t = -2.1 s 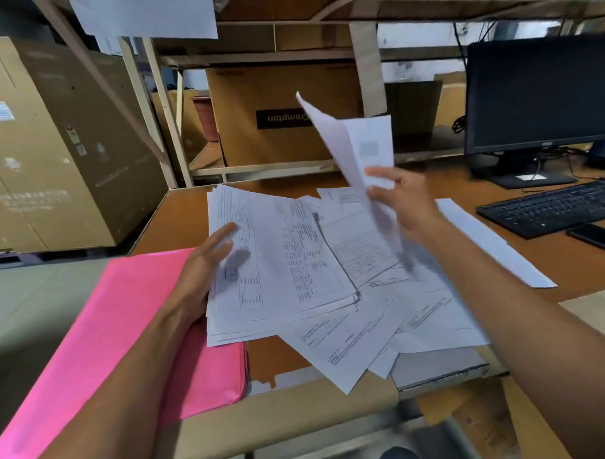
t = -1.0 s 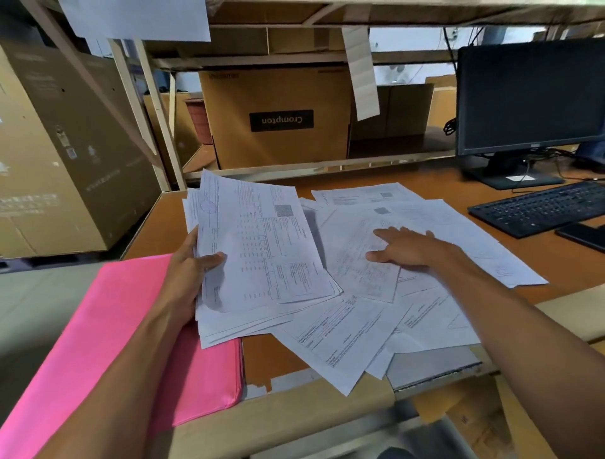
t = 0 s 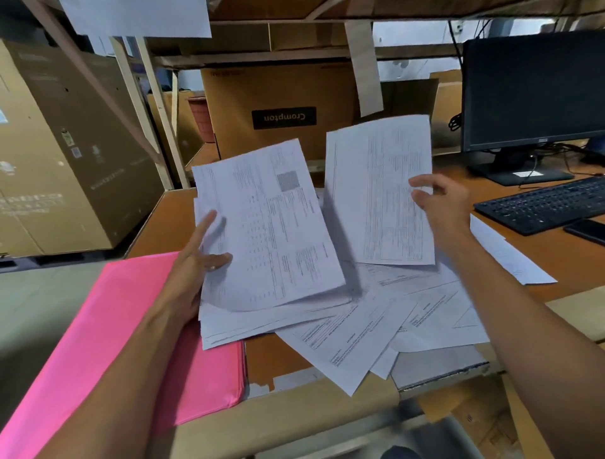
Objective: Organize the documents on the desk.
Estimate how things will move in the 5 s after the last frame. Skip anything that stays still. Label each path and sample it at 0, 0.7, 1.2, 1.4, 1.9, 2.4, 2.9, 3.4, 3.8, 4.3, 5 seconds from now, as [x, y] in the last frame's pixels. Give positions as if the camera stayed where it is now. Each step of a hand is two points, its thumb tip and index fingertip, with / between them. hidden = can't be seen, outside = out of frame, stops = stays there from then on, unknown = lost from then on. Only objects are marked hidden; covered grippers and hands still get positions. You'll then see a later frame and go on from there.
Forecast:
stack of white documents: [267, 274] [263, 290] [269, 272] [268, 271] [272, 269] stops
printed sheet with dense text: [380, 192] [295, 227] [271, 253] [269, 254] [273, 259] hidden hidden hidden hidden hidden hidden
signed invoice sheet: hidden [395, 244] [395, 244] [391, 246] [388, 185] [291, 248] [269, 260] [275, 260] [274, 259] [271, 264] hidden
printed sheet with large table: hidden hidden hidden hidden hidden [442, 244] [442, 244] [420, 244] [406, 239] [376, 133] [275, 264]
left hand: [231, 255]/[217, 213] [223, 265]/[228, 225] [234, 255]/[218, 217] [233, 254]/[226, 214] [232, 257]/[224, 224] [223, 230]/[231, 222] [232, 259]/[235, 225] [234, 256]/[235, 228] [235, 257]/[234, 227] [235, 262]/[236, 228] [242, 261]/[231, 215]
right hand: [413, 197]/[408, 187] [332, 230]/[329, 209] [344, 219]/[351, 206] [399, 233]/[427, 216] [423, 181]/[418, 165] [330, 232]/[325, 218] [366, 216]/[366, 205] [374, 229]/[382, 232] [410, 239]/[426, 233] [407, 170]/[406, 152] [321, 230]/[319, 214]

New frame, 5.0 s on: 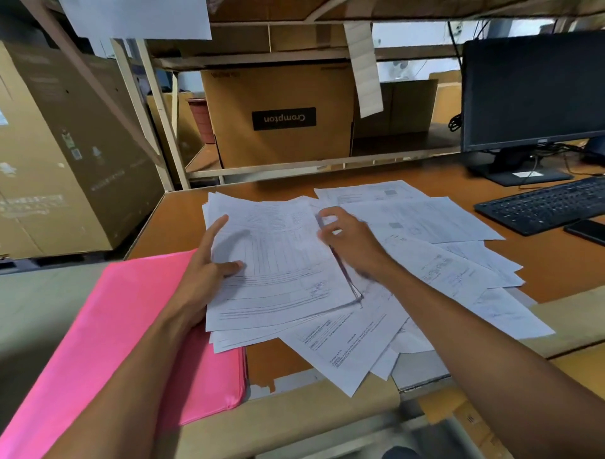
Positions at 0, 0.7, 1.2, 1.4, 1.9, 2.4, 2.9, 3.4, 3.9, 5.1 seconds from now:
invoice sheet with QR code and table: [425, 274] [411, 266] [404, 152] [375, 165] [276, 256] stops
stamped sheet with small QR code: [425, 222] [425, 222] [425, 222] [425, 222] [425, 222] [425, 222] [443, 229] [421, 246] [424, 239] [382, 190]
left hand: [243, 262]/[231, 216] [233, 260]/[229, 222] [235, 260]/[232, 224] [235, 255]/[233, 223] [238, 247]/[230, 223] [235, 263]/[235, 229] [235, 262]/[235, 227] [235, 263]/[236, 227] [235, 261]/[235, 227] [238, 258]/[235, 227]
right hand: [321, 231]/[320, 215] [398, 243]/[398, 230] [441, 159]/[440, 136] [387, 189]/[388, 172] [306, 240]/[307, 221] [383, 243]/[392, 222] [400, 232]/[440, 225] [410, 242]/[413, 224] [387, 233]/[427, 223] [403, 203]/[409, 176]

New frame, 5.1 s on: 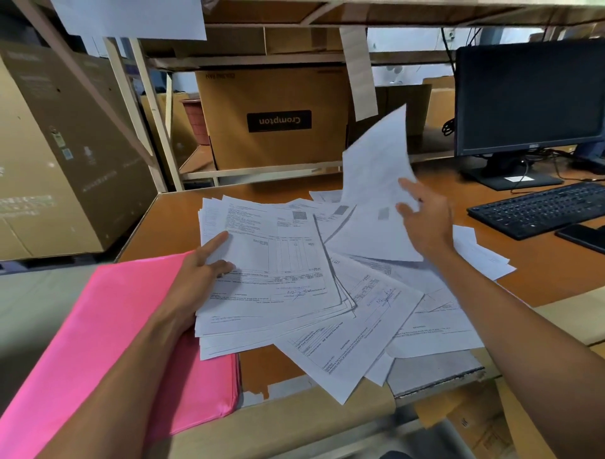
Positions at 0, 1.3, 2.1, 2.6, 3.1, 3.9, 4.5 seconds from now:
stack of white documents: [268, 277] [257, 272] [258, 275] [258, 275] [259, 275] [261, 266] [264, 270]
stamped sheet with small QR code: [378, 194] [261, 257] [262, 260] [262, 260] [263, 260] [264, 249] [264, 256]
creased invoice sheet: [345, 232] [346, 239] [377, 239] [366, 238] [355, 239] [343, 211] [348, 184]
left hand: [232, 261]/[229, 229] [214, 263]/[215, 229] [213, 264]/[216, 231] [214, 263]/[217, 231] [215, 263]/[218, 230] [220, 262]/[220, 226] [220, 263]/[223, 227]
right hand: [397, 206]/[404, 180] [328, 231]/[340, 221] [412, 227]/[404, 221] [346, 239]/[380, 229] [342, 236]/[381, 219] [369, 200]/[367, 187] [370, 201]/[369, 178]

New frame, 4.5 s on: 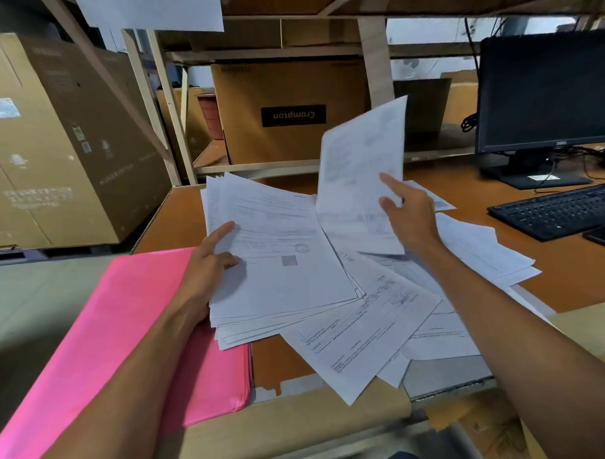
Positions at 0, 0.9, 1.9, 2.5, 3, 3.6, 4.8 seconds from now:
creased invoice sheet: [364, 180] [282, 249] [277, 250] [276, 253] hidden hidden hidden
invoice sheet with blue signature: [361, 326] [361, 326] [390, 246] [362, 166] [284, 252] [280, 254] [279, 258]
densely printed form with QR code: hidden [401, 248] [401, 248] [401, 248] [401, 248] [389, 256] [403, 253]
left hand: [233, 257]/[236, 221] [244, 242]/[225, 205] [240, 255]/[238, 219] [243, 253]/[239, 221] [243, 248]/[235, 213] [238, 258]/[229, 206] [238, 259]/[239, 222]
right hand: [386, 198]/[386, 173] [313, 251]/[303, 232] [407, 232]/[387, 215] [378, 206]/[378, 182] [316, 239]/[307, 219] [371, 243]/[391, 228] [379, 255]/[393, 221]

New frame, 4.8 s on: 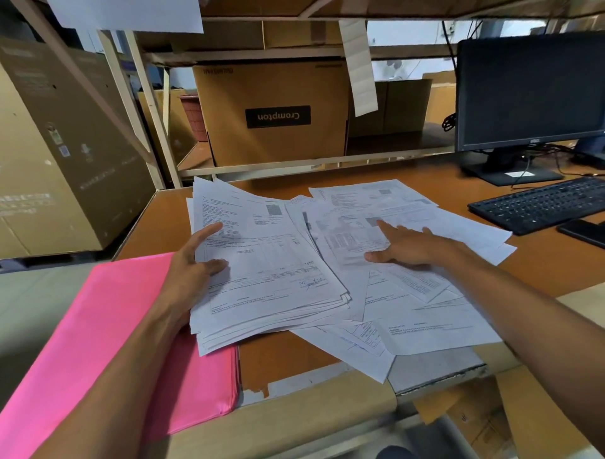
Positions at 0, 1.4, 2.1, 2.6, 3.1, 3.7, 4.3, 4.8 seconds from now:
stack of white documents: [262, 270] [256, 258] [265, 268] [267, 269] [262, 264] [260, 264] [263, 265] [264, 267]
invoice sheet with blue signature: [265, 260] [256, 245] [267, 258] hidden hidden hidden hidden hidden
densely printed form with QR code: [388, 251] [384, 239] [340, 180] [270, 259] [263, 254] [261, 254] [263, 257] [263, 261]
sheet with green sticker: [352, 293] [352, 293] [352, 293] [352, 293] [352, 293] [333, 245] [362, 237] [329, 163]
left hand: [224, 262]/[224, 225] [221, 256]/[221, 224] [227, 258]/[224, 226] [232, 234]/[214, 210] [227, 261]/[228, 225] [226, 261]/[224, 225] [230, 264]/[229, 227] [228, 261]/[224, 228]
right hand: [365, 254]/[378, 220] [382, 247]/[410, 238] [373, 160]/[374, 133] [312, 234]/[306, 219] [350, 227]/[344, 215] [372, 229]/[354, 221] [369, 228]/[369, 228] [346, 197]/[345, 171]

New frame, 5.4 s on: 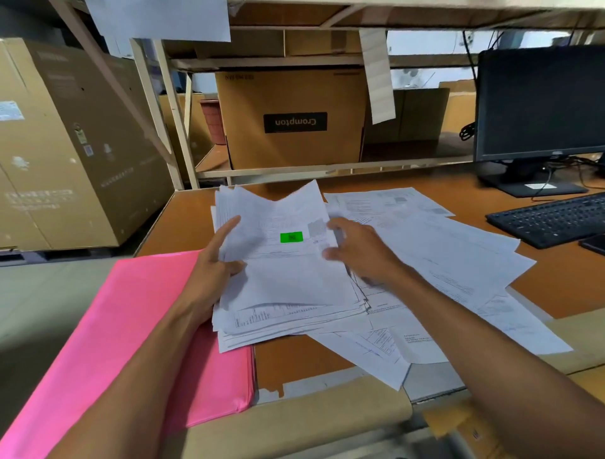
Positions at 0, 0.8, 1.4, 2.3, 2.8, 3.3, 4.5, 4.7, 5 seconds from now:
lightly printed invoice sheet: [449, 260] [447, 261] [436, 269] [425, 280] [428, 281] [413, 167] [294, 263] stops
left hand: [242, 263]/[239, 215] [238, 264]/[250, 231] [238, 264]/[252, 234] [239, 264]/[252, 234] [237, 260]/[237, 226] [238, 260]/[237, 227] [253, 263]/[244, 228] stops
right hand: [325, 250]/[328, 225] [376, 247]/[400, 243] [396, 241]/[421, 241] [398, 253]/[409, 238] [436, 264]/[435, 252] [451, 149]/[456, 127] [329, 251]/[329, 230] stops

